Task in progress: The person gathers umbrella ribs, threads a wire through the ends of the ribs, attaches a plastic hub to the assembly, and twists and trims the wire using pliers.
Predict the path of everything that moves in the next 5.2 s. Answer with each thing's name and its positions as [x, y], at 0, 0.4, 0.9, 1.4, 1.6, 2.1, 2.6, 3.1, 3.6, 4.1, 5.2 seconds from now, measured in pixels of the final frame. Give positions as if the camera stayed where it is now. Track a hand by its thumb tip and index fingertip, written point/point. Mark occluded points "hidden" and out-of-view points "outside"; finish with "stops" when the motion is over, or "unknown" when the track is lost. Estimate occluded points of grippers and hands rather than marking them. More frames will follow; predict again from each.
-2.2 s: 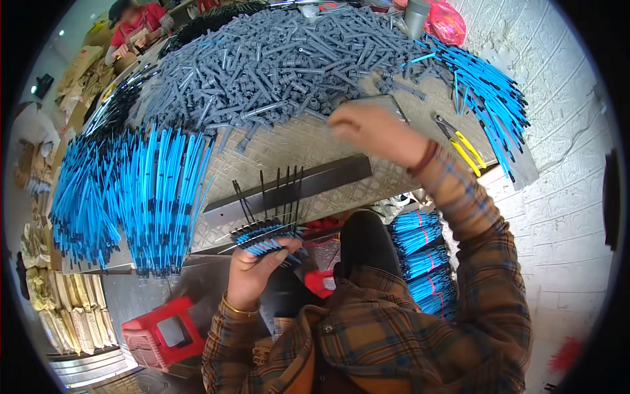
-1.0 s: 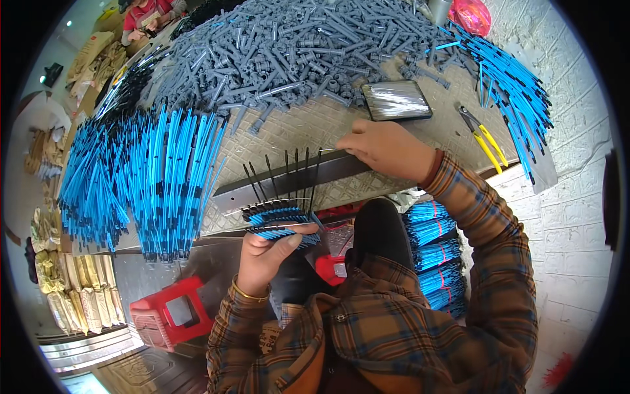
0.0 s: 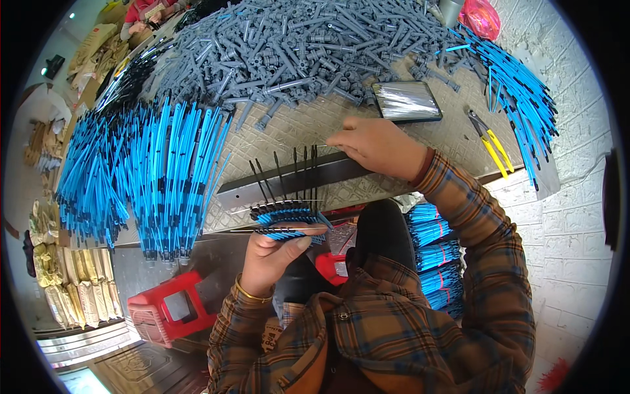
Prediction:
bundle of blue and black umbrella ribs: [288, 215] [288, 214] [282, 214] [273, 216] [270, 216] [265, 217] [271, 218] [272, 227] [302, 308] [327, 288] [291, 274]
thin metal wire: [323, 146] [302, 148] [286, 150] [271, 155] [267, 156] [259, 156] [272, 164] hidden hidden hidden hidden
thin metal wire: [276, 230] [284, 231] [283, 231] [274, 234] [269, 231] [261, 230] [260, 237] [263, 240] [272, 329] [314, 304] [268, 228]
left hand: [306, 243]/[315, 229] [306, 243]/[314, 231] [303, 245]/[310, 232] [283, 253]/[294, 237] [276, 254]/[291, 237] [269, 252]/[282, 235] [268, 257]/[279, 242] [280, 268]/[292, 257] [304, 348]/[314, 341] [334, 315]/[335, 305] [278, 250]/[283, 246]
right hand: [346, 149]/[333, 143] [327, 150]/[314, 145] [310, 152]/[300, 148] [291, 154]/[284, 150] [286, 156]/[280, 153] [271, 157]/[263, 153] [282, 167]/[281, 155] [312, 186]/[282, 176] [334, 292]/[317, 283] [340, 312]/[316, 295] [284, 284]/[281, 241]

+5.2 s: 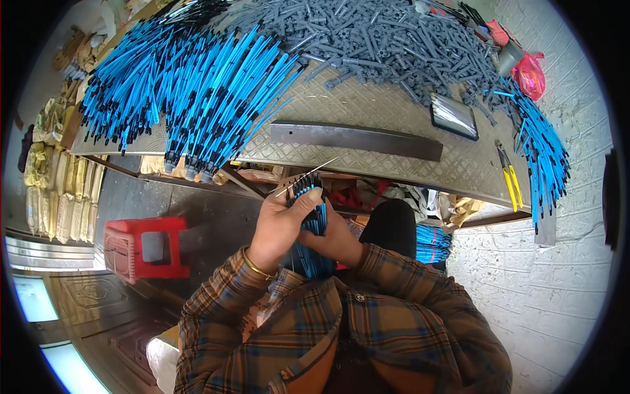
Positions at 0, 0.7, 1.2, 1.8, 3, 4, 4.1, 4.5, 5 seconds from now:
bundle of blue and black umbrella ribs: [312, 227] [310, 227] [309, 221] [313, 222] [323, 227] [335, 226] [334, 224] [323, 224] [316, 223]
thin metal wire: [307, 174] [309, 180] [309, 172] [311, 173] [318, 184] [334, 183] [334, 180] [323, 171] [313, 172]
gray plastic hub: hidden hidden hidden hidden hidden [351, 96] [351, 112] [299, 174] [287, 182]
left hand: [316, 193]/[319, 193] [307, 197]/[313, 198] [279, 202]/[269, 187] [279, 184]/[280, 180] [332, 73]/[325, 68] [352, 81]/[352, 82] [349, 92]/[351, 100] [301, 152]/[298, 157] [300, 163]/[291, 164]
right hand: [297, 238]/[308, 196] [294, 233]/[293, 231] [296, 224]/[295, 227] [300, 226]/[300, 224] [311, 229]/[305, 232] [325, 224]/[316, 227] [325, 222]/[316, 226] [312, 222]/[307, 222] [303, 222]/[299, 225]

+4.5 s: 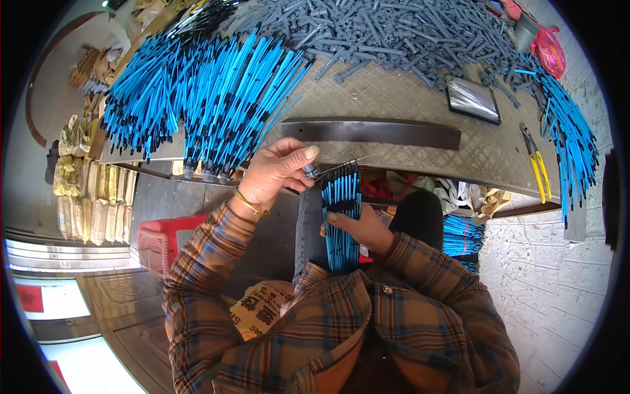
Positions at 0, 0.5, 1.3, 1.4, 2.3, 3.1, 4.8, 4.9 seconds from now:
bundle of blue and black umbrella ribs: [342, 219] [334, 218] hidden hidden [325, 217] [325, 221] stops
thin metal wire: [340, 165] [324, 168] [318, 167] [317, 168] [312, 168] [312, 173] [321, 182] [321, 182]
gray plastic hub: [311, 170] [299, 179] [292, 166] [292, 165] [287, 168] [289, 173] [300, 181] [300, 181]
left hand: [310, 149]/[310, 153] [309, 160]/[303, 162] [298, 185]/[301, 162] [298, 185]/[301, 161] [288, 185]/[293, 163] [290, 187]/[293, 167] [304, 199]/[304, 174] [305, 199]/[305, 173]

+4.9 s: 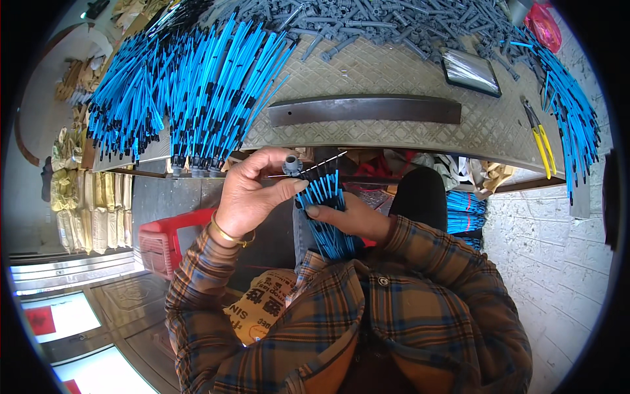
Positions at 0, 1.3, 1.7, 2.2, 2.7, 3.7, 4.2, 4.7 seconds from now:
bundle of blue and black umbrella ribs: [326, 211] [325, 215] [320, 215] [329, 218] [330, 217] [338, 207] [358, 211] [361, 217]
thin metal wire: [315, 166] [309, 167] [307, 161] [308, 168] [316, 165] [332, 159] [340, 153] [345, 166]
gray plastic hub: [292, 167] [290, 172] [286, 165] [290, 175] [294, 167] [306, 158] [320, 159] [328, 171]
left hand: [299, 186]/[297, 158] [286, 180]/[290, 151] [294, 190]/[293, 160] [295, 194]/[304, 164] [309, 185]/[307, 160] [321, 173]/[324, 152] [332, 174]/[338, 146] [344, 182]/[345, 169]
right hand: [309, 212]/[310, 217] [316, 211]/[314, 197] [312, 207]/[319, 199] [323, 206]/[316, 217] [322, 213]/[324, 190] [333, 197]/[341, 194] [353, 188]/[354, 192] [349, 206]/[353, 190]

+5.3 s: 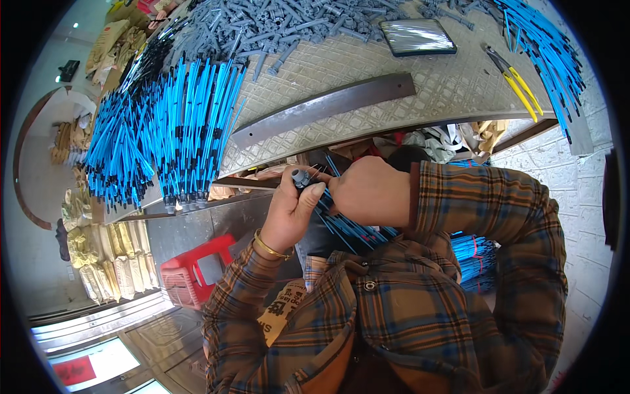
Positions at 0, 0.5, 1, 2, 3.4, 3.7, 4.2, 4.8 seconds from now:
bundle of blue and black umbrella ribs: [340, 219] [334, 212] [331, 215] [330, 232] [338, 217] [341, 214] [360, 218] [355, 222]
thin metal wire: [319, 171] [306, 171] hidden hidden [344, 198] [349, 196] [356, 191] [358, 209]
gray plastic hub: [300, 177] [290, 176] [279, 179] [268, 221] [329, 205] [328, 199] [342, 192] [343, 211]
yellow-handled pliers: [513, 79] [513, 79] [513, 79] [513, 79] [513, 79] [513, 79] [512, 70] [383, 169]
left hand: [320, 185]/[315, 174] [304, 178]/[307, 170] [283, 179]/[299, 168] [289, 209]/[282, 211] [349, 204]/[337, 197] [346, 195]/[335, 191] [361, 195]/[353, 191] [363, 214]/[358, 193]
right hand: [339, 211]/[342, 184] [332, 199]/[334, 188] [327, 200]/[325, 190] [340, 204]/[336, 204] [350, 203]/[349, 193] [361, 194]/[361, 185] [512, 77]/[520, 73] [411, 170]/[397, 162]

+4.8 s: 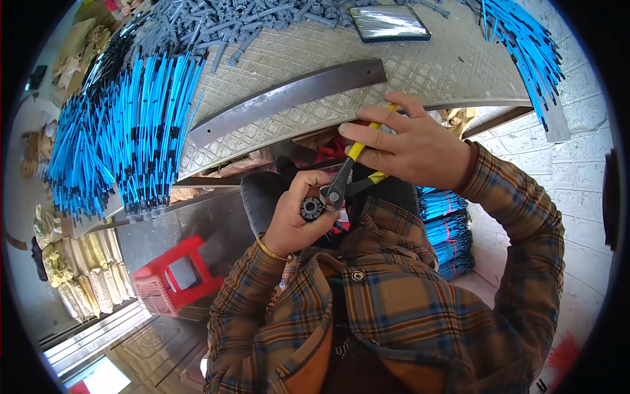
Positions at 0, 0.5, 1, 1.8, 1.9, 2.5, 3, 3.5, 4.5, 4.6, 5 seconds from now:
bundle of blue and black umbrella ribs: [325, 219] [336, 216] [325, 203] [319, 221] [308, 213] stops
thin metal wire: [327, 205] [333, 203] [340, 201] hidden hidden hidden hidden hidden hidden hidden hidden
gray plastic hub: [311, 208] [334, 216] [322, 203] [315, 224] [301, 216] [302, 212] [303, 213] [301, 213] [309, 211] [307, 212] [302, 212]
yellow-handled pliers: [354, 163] [367, 166] [385, 189] [377, 235] [362, 217] [364, 223] [362, 227] [362, 221] [364, 212] [363, 213] [359, 210]
left hand: [333, 209]/[327, 188] [354, 225]/[351, 208] [339, 208]/[332, 198] [342, 250]/[335, 216] [337, 241]/[327, 208] [333, 235]/[324, 204] [336, 238]/[328, 207] [333, 234]/[327, 204] [341, 227]/[338, 200] [340, 228]/[338, 200] [335, 223]/[334, 201]
right hand: [383, 161]/[368, 154] [380, 146]/[369, 146] [404, 206]/[397, 194] [403, 247]/[385, 261] [386, 242]/[364, 204] [396, 244]/[367, 231] [393, 233]/[374, 229] [398, 234]/[363, 240] [392, 216]/[387, 227] [391, 217]/[386, 226] [378, 224]/[371, 227]

